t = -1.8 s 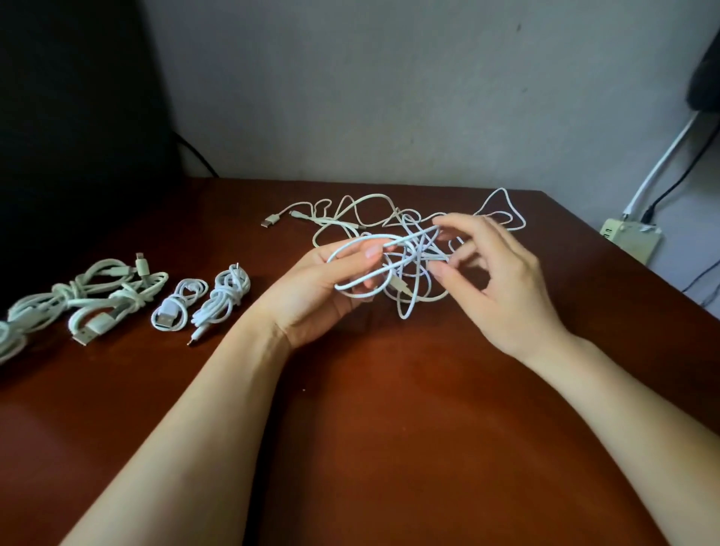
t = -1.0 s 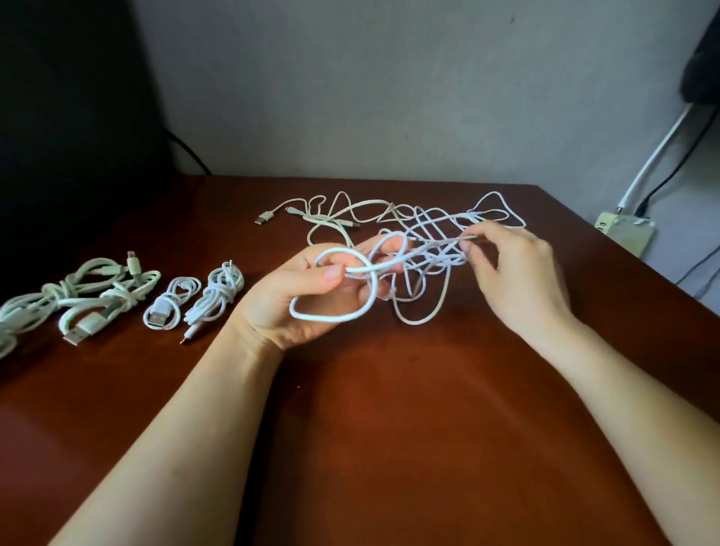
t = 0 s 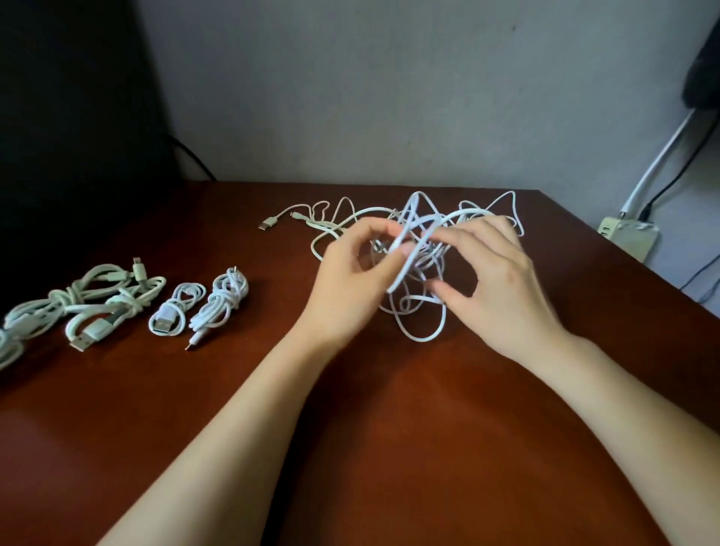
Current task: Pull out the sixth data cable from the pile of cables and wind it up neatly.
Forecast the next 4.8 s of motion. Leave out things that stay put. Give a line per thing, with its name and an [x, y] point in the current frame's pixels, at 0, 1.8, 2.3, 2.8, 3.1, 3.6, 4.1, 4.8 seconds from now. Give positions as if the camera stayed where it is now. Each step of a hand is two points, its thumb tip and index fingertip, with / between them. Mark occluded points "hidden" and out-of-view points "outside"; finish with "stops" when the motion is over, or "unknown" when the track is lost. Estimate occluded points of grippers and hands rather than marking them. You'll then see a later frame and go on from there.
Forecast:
white USB-C data cable: [407, 242] hidden [329, 245] [317, 243] [329, 257] [337, 254] [356, 266] [385, 234]
loose white data cable: [421, 287] [439, 280] [451, 283] [426, 291] [462, 278] [470, 231] stops
right hand: [433, 279]/[430, 232] [452, 263]/[449, 264] [488, 223]/[478, 228] [404, 275]/[398, 262] [382, 325]/[383, 316] [475, 250]/[450, 240] [387, 310]/[394, 275] [498, 202]/[496, 221]

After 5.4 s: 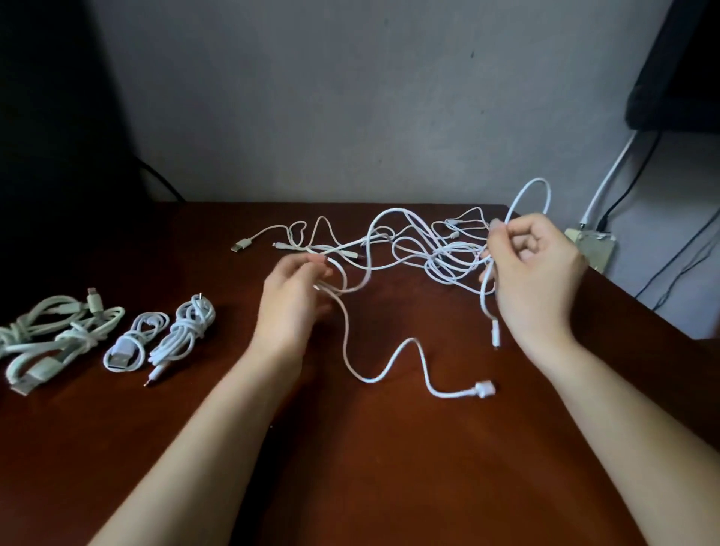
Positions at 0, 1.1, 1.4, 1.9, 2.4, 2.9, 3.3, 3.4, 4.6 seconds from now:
white USB-C data cable: [369, 265] [393, 249] [361, 236] [360, 286] [344, 322] [371, 321] [408, 303] [409, 300] [348, 291]
left hand: [320, 264]/[332, 258] [368, 238]/[388, 260] [293, 217]/[301, 246] [297, 207]/[321, 238] [305, 223]/[325, 246] [373, 243]/[409, 300] [426, 288]/[435, 316] [429, 313]/[432, 324] [342, 260]/[376, 261]
right hand: [496, 217]/[497, 245] [446, 241]/[440, 268] [456, 244]/[443, 217] [427, 260]/[426, 192] [395, 330]/[400, 343] [378, 302]/[391, 323] [393, 286]/[401, 293] [382, 290]/[410, 284] [374, 330]/[382, 333]

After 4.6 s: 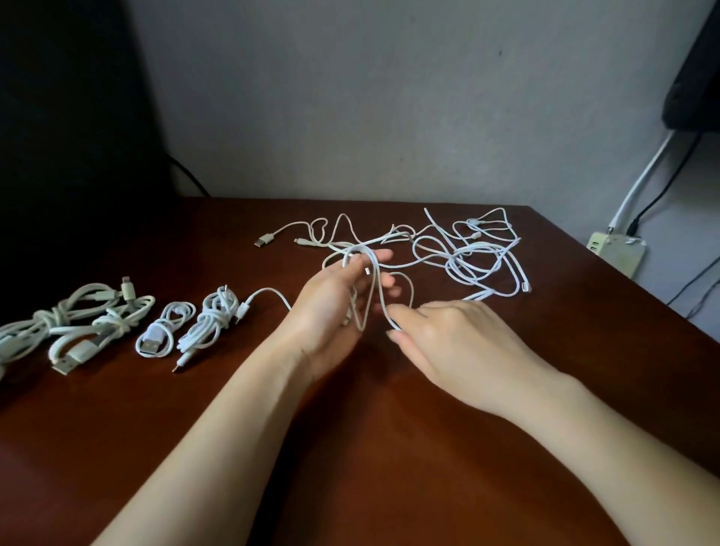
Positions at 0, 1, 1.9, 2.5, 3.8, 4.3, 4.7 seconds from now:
white USB-C data cable: [369, 287] [335, 280] [407, 303] [429, 295] [389, 288] [351, 274] [345, 276]
left hand: [364, 256]/[398, 258] [296, 249]/[308, 234] [406, 244]/[429, 326] [434, 354]/[457, 328] [389, 278]/[418, 286] [373, 252]/[389, 226] [353, 260]/[381, 251]
right hand: [395, 328]/[402, 331] [409, 285]/[403, 253] [419, 271]/[412, 287] [436, 258]/[448, 267] [425, 283]/[415, 272] [423, 289]/[405, 284] [399, 303]/[406, 315]

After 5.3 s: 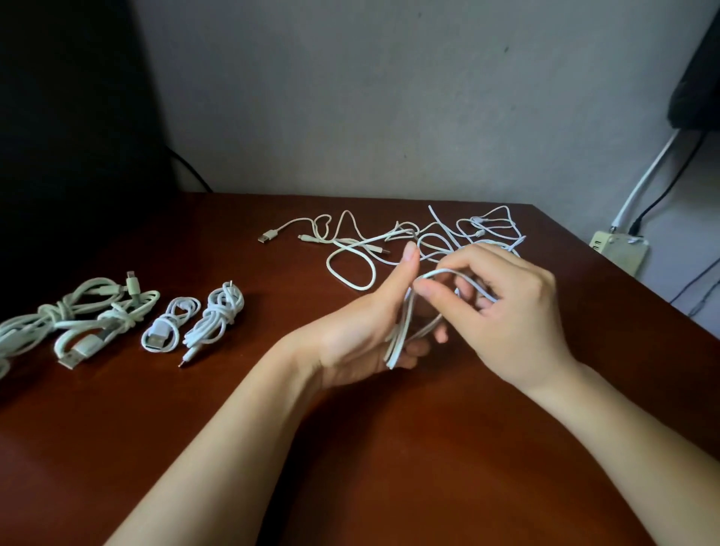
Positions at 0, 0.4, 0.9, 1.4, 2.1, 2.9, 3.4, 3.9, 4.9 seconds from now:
white USB-C data cable: [414, 313] [415, 304] [364, 259] [352, 276] [363, 277] [410, 312] [421, 327] [457, 271] [445, 296]
left hand: [422, 241]/[466, 319] [434, 339]/[448, 329] [357, 231]/[404, 236] [347, 243]/[373, 251] [376, 248]/[399, 252] [446, 310]/[458, 323] [447, 351]/[453, 352] [467, 329]/[482, 336] [407, 251]/[416, 283]
right hand: [423, 274]/[437, 283] [430, 268]/[439, 273] [433, 271]/[420, 258] [403, 305]/[394, 308] [386, 337]/[401, 366] [431, 259]/[421, 265] [399, 288]/[405, 313] [472, 223]/[461, 246] [441, 249]/[439, 285]

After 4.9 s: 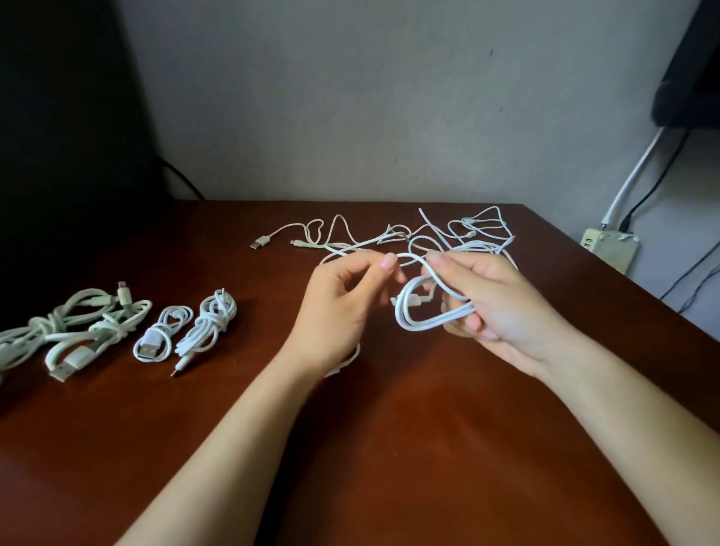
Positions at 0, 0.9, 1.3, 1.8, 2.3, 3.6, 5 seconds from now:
white USB-C data cable: [433, 298] [424, 277] [453, 259] [447, 281] [419, 317] [463, 279] [451, 261]
left hand: [395, 254]/[404, 286] [406, 277]/[417, 295] [478, 320]/[446, 343] [413, 262]/[399, 282] [398, 260]/[399, 282] [446, 278]/[419, 293] [449, 298]/[454, 328]
right hand: [428, 252]/[426, 288] [440, 237]/[421, 258] [488, 225]/[475, 243] [452, 247]/[462, 271] [413, 271]/[440, 299] [458, 243]/[476, 272] [479, 226]/[472, 256]

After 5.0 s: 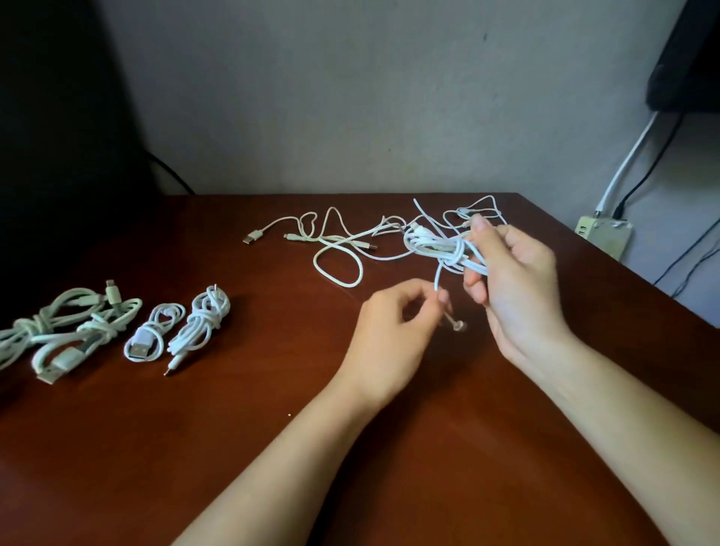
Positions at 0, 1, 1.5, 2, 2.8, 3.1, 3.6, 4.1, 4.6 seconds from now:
white USB-C data cable: [448, 251] [435, 297] [415, 297] [426, 300] [420, 306] [420, 307] [423, 309] [412, 307] [439, 282]
left hand: [446, 288]/[452, 319] [421, 268]/[409, 286] [399, 248]/[397, 274] [415, 262]/[434, 275] [403, 266]/[407, 318] [404, 260]/[404, 307] [408, 252]/[411, 306] [394, 244]/[411, 301] [434, 296]/[425, 270]
right hand: [475, 214]/[468, 245] [421, 267]/[443, 289] [417, 261]/[432, 287] [410, 284]/[423, 279] [409, 260]/[439, 292] [418, 253]/[447, 292] [409, 254]/[397, 287] [405, 255]/[402, 295] [444, 232]/[442, 265]

